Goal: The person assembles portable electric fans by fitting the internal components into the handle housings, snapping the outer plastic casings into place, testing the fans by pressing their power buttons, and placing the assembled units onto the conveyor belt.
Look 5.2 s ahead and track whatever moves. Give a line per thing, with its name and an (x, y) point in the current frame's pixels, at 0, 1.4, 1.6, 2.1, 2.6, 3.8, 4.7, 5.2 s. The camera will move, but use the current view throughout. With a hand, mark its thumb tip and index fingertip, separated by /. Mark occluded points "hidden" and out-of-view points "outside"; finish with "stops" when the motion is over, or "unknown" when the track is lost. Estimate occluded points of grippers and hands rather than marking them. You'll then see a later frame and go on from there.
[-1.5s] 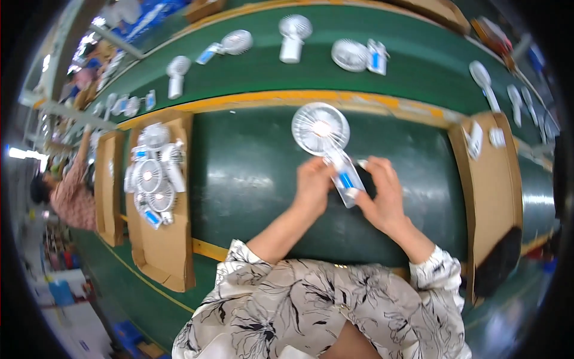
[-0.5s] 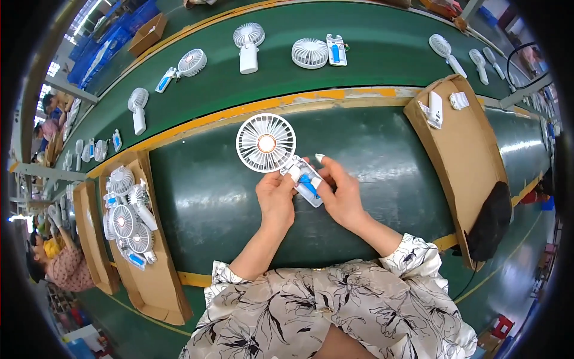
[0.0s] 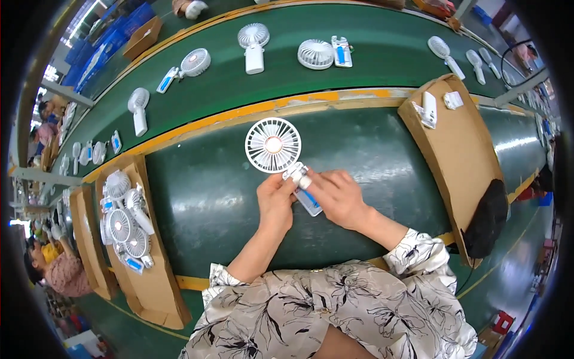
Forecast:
white handheld fan: (283, 162) (285, 184) (279, 188) (254, 188) (259, 185) (271, 186) (266, 36) (263, 59)
white plastic handle cover: (429, 109) (443, 116) (383, 174) (297, 208) (296, 205) (304, 211) hidden hidden
white handheld fan: (324, 53) (324, 53) (324, 53) (324, 53) (324, 53) (324, 53) (409, 51) (413, 42)
white fan with exposed blue battery: (106, 149) (106, 149) (106, 149) (106, 149) (106, 149) (106, 149) (106, 149) (138, 130)
left hand: (294, 176)/(298, 168) (300, 196)/(308, 192) (301, 197)/(310, 193) (287, 186)/(308, 187) (291, 186)/(308, 188) (309, 204)/(312, 186) (299, 85)/(288, 62) (183, 109)/(161, 115)
right hand: (322, 192)/(313, 173) (442, 133)/(448, 118) (390, 191)/(399, 154) (314, 221)/(320, 194) (312, 221)/(319, 192) (308, 220)/(307, 212) (383, 57)/(395, 38) (424, 38)/(423, 32)

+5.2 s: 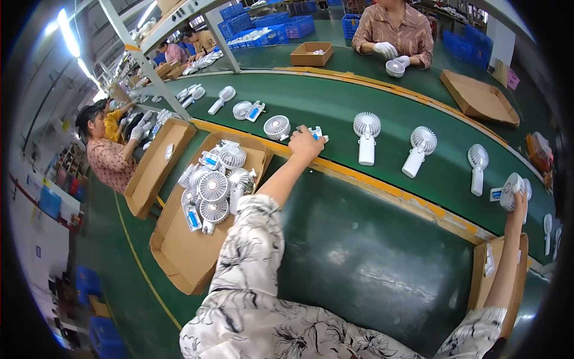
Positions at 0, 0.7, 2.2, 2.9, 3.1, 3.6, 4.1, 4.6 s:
white handheld fan: (509, 193) (375, 253) (364, 245) (362, 246) (366, 253) (381, 257) (434, 273) (438, 270)
white fan with exposed blue battery: (291, 130) (249, 132) (245, 154) (245, 154) (245, 154) (245, 154) hidden hidden
white fan with exposed blue battery: (248, 111) (248, 111) (250, 112) (231, 178) stops
left hand: (325, 140)/(306, 130) (228, 135)/(237, 124) (237, 102)/(237, 102) (297, 219)/(295, 200) (349, 270)/(353, 245) (336, 250)/(343, 238) (377, 296)/(404, 271) (374, 286)/(391, 272)
right hand: (519, 192)/(521, 185) (420, 250)/(394, 232) (413, 245)/(388, 232) (401, 243)/(386, 227) (410, 247)/(395, 232) (401, 266)/(405, 245) (452, 272)/(444, 256) (453, 272)/(452, 255)

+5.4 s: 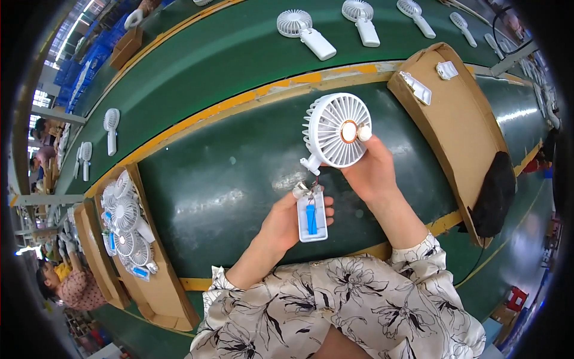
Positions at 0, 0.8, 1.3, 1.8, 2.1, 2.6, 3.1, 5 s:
white handheld fan: (329, 157) (313, 167) (309, 167) (295, 173) (292, 171) (290, 168) (294, 173) (299, 174)
left hand: (300, 185)/(323, 190) (310, 204)/(316, 183) (310, 187)/(312, 180) (296, 183)/(304, 182) (290, 179)/(302, 178) (288, 179)/(301, 173) (287, 178)/(301, 178) (304, 189)/(311, 186)
right hand: (365, 128)/(339, 115) (327, 145)/(317, 130) (322, 144)/(313, 130) (305, 194)/(301, 187) (311, 200)/(306, 193) (315, 198)/(311, 192) (324, 183)/(312, 179) (321, 201)/(315, 190)

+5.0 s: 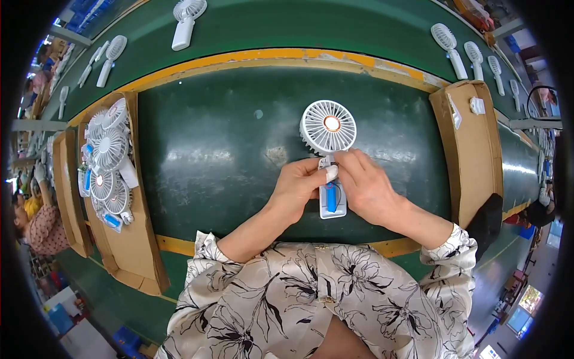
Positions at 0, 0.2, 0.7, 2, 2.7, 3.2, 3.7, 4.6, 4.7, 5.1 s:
white handheld fan: (330, 151) (330, 151) (329, 150) (308, 144) (317, 147) (322, 153) (322, 151) (319, 150) (318, 150) (315, 145)
white plastic handle cover: (455, 112) (455, 112) (455, 112) (455, 112) (369, 156) (353, 168) (336, 185) stops
left hand: (331, 168)/(335, 167) (330, 171)/(335, 167) (329, 166)/(333, 168) (311, 160)/(319, 156) (322, 164)/(330, 158) (328, 169)/(333, 164) (313, 151)/(331, 158) (328, 159)/(334, 163) (328, 158)/(334, 162) (324, 157)/(331, 153)
right hand: (345, 186)/(344, 172) (344, 186)/(342, 171) (344, 177)/(345, 170) (470, 124)/(471, 108) (384, 167)/(389, 133) (355, 188)/(369, 152) (341, 206)/(351, 176) (332, 198)/(344, 168) (332, 197)/(344, 167) (333, 188)/(336, 176)

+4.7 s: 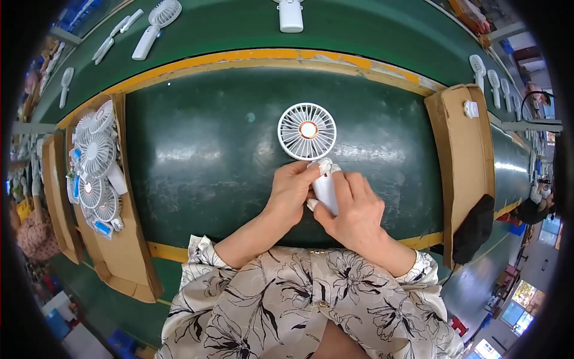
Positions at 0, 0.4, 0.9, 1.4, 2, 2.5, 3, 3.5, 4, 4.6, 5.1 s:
white handheld fan: (312, 153) (319, 149) (334, 151) (338, 151) (338, 147) (336, 150) (364, 143) (376, 155) (407, 153) (426, 102) (463, 3)
white plastic handle cover: (326, 187) (326, 188) (328, 193) (328, 194) (330, 187) (331, 190) (326, 180) (323, 182) (315, 167) (310, 147) (282, 126)
left hand: (322, 162)/(327, 166) (318, 161)/(325, 157) (322, 170)/(329, 161) (323, 173)/(328, 162) (327, 179)/(334, 160) (326, 180)/(335, 161) (321, 166)/(329, 150) (317, 167)/(325, 159) (309, 147)/(317, 138) (308, 139)/(312, 122) (279, 108)/(286, 93)
right hand: (326, 202)/(339, 172) (326, 193)/(330, 180) (324, 194)/(318, 185) (323, 196)/(318, 186) (317, 201)/(322, 183) (319, 203)/(324, 185) (317, 191)/(321, 177) (308, 188)/(312, 177) (309, 175)/(308, 166) (307, 154)/(302, 144) (315, 156)/(309, 136)

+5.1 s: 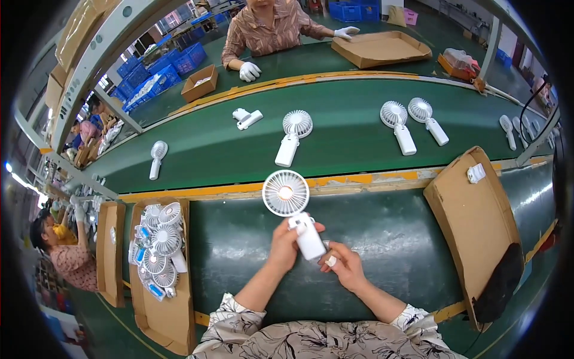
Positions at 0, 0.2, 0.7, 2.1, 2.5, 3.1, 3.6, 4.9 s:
white handheld fan: (293, 210) (259, 176) (210, 148) (236, 155) stops
white plastic handle cover: (308, 238) (264, 204) hidden hidden hidden hidden hidden hidden
shallow cardboard tray: (161, 276) (161, 276) (161, 276) (161, 276) (161, 276) (161, 276) (161, 276) (175, 270)
left hand: (302, 226)/(307, 214) (265, 197)/(266, 190) (217, 156)/(198, 147) (289, 201)/(293, 193) unknown
right hand: (330, 259)/(327, 244) (327, 260)/(326, 245) (323, 261)/(323, 248) (323, 260)/(322, 256) (325, 261)/(322, 258) (325, 260)/(323, 262) (336, 251)/(333, 255) (311, 231)/(309, 231)

